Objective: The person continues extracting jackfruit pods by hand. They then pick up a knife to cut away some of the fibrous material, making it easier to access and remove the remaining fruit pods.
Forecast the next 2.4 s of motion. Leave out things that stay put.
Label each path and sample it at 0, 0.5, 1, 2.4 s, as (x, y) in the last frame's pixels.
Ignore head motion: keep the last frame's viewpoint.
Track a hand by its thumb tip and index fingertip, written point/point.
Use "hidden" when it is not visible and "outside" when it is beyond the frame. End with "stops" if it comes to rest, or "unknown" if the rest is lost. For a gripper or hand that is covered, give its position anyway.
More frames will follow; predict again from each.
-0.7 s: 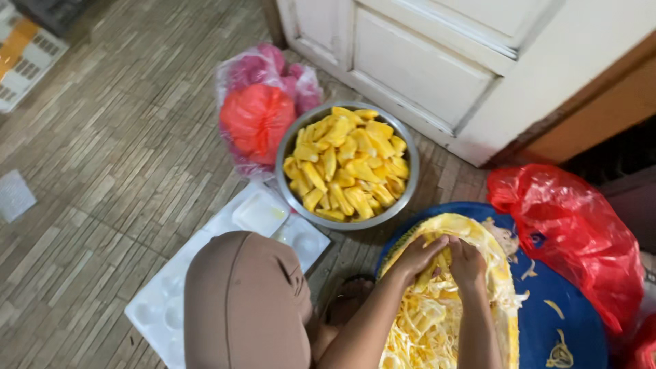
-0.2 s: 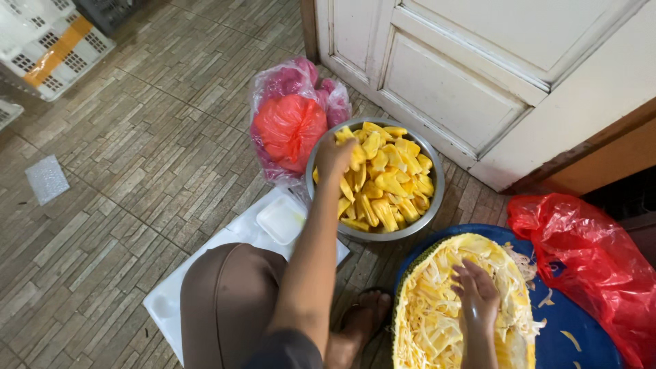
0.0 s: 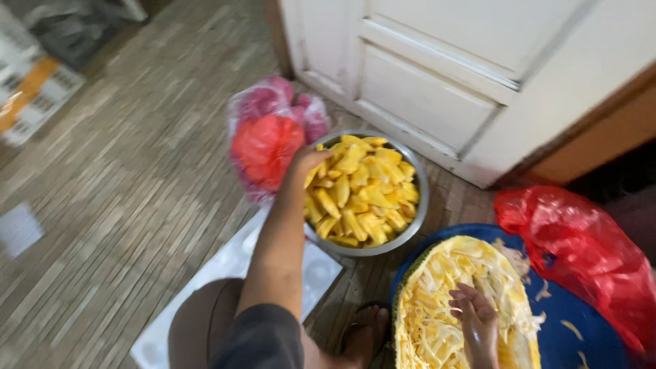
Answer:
yellow jackfruit pod: (316, 166) (323, 156) (330, 174) (330, 174)
left hand: (339, 155)/(328, 155) (338, 124)/(331, 128) (486, 321)/(484, 306) outside/(480, 344)
right hand: (461, 299)/(458, 290) (491, 332)/(486, 329) (445, 346)/(464, 341) (490, 355)/(473, 362)

